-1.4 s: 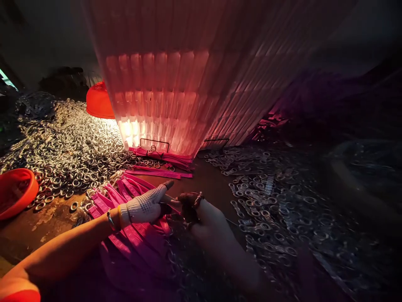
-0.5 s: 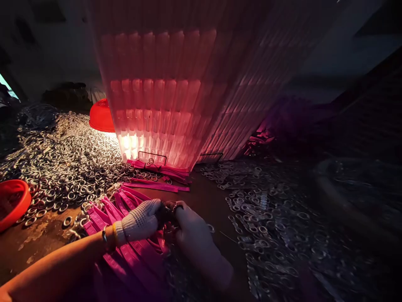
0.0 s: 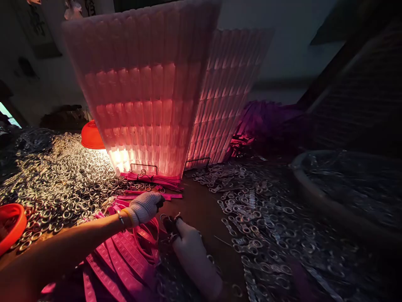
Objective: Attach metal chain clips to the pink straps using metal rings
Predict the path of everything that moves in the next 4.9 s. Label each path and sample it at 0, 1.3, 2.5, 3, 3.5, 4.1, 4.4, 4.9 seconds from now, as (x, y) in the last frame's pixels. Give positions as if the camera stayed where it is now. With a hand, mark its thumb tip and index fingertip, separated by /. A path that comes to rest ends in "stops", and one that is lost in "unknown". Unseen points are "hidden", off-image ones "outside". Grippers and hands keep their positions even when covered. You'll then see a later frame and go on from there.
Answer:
metal chain clip: hidden hidden hidden hidden hidden (166, 249) (191, 255) hidden
left hand: (161, 207)/(164, 208) (156, 235)/(155, 241) (153, 225)/(160, 223) (157, 239)/(162, 224) (158, 224)/(160, 220) (155, 243)/(156, 242) (172, 213)/(175, 217) (167, 210)/(170, 214)
right hand: (170, 229)/(166, 234) (171, 242)/(164, 235) outside (203, 266)/(198, 253) (164, 246)/(154, 224) (169, 249)/(168, 252) (183, 224)/(179, 229) (186, 228)/(174, 216)

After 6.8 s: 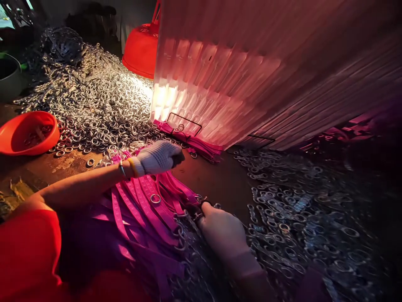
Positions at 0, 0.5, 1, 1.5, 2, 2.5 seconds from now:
left hand: (177, 159)/(180, 161) (151, 187)/(154, 184) (142, 202)/(148, 201) (145, 196)/(151, 202) (99, 95)/(95, 91) outside/(34, 284)
right hand: (207, 214)/(204, 216) (179, 183)/(183, 184) (183, 185)/(183, 186) (182, 185)/(183, 186) (185, 187)/(182, 186) (178, 185)/(182, 185)

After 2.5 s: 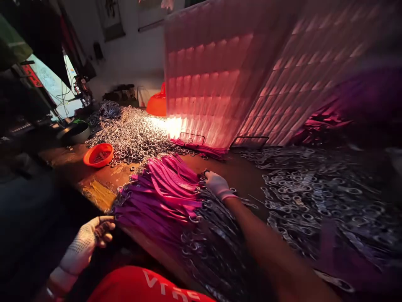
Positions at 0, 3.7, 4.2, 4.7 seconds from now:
left hand: (121, 220)/(125, 212) outside outside (120, 239)/(121, 224)
right hand: (199, 179)/(203, 180) outside unknown

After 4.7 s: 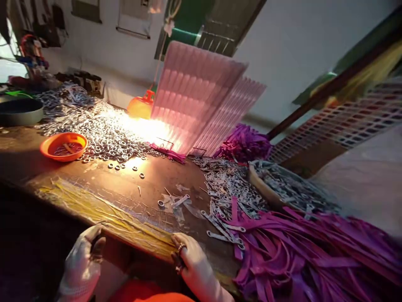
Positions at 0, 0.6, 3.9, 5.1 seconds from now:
bundle of plain pink straps: hidden hidden (303, 250) (311, 259)
left hand: (109, 239)/(111, 222) (158, 190)/(158, 177) (257, 220)/(258, 214) (267, 216)/(260, 212)
right hand: (179, 252)/(172, 237) (176, 213)/(173, 207) (365, 249)/outside (357, 249)/(401, 267)

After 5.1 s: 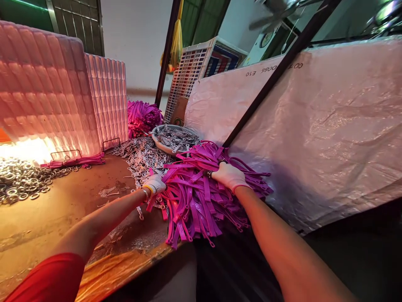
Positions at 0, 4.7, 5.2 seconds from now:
bundle of plain pink straps: (195, 193) (169, 198) (170, 201)
left hand: (167, 181)/(164, 180) (168, 193)/(173, 194) (165, 197)/(168, 195)
right hand: (204, 171)/(219, 167) (182, 180)/(192, 181) (171, 193)/(174, 192)

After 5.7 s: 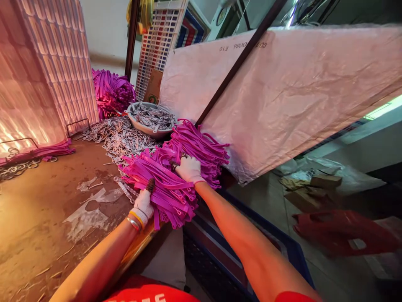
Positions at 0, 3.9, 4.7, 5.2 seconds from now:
bundle of plain pink straps: (160, 185) (25, 213) (47, 183) (47, 183)
single pink strap: hidden (130, 187) (129, 186) (76, 225)
left hand: (154, 180)/(154, 179) (37, 182)/(33, 184) (44, 225)/(73, 203) (27, 214)/(57, 184)
right hand: (173, 160)/(183, 159) (68, 228)/(65, 228) (136, 192)/(130, 191) (83, 222)/(84, 223)

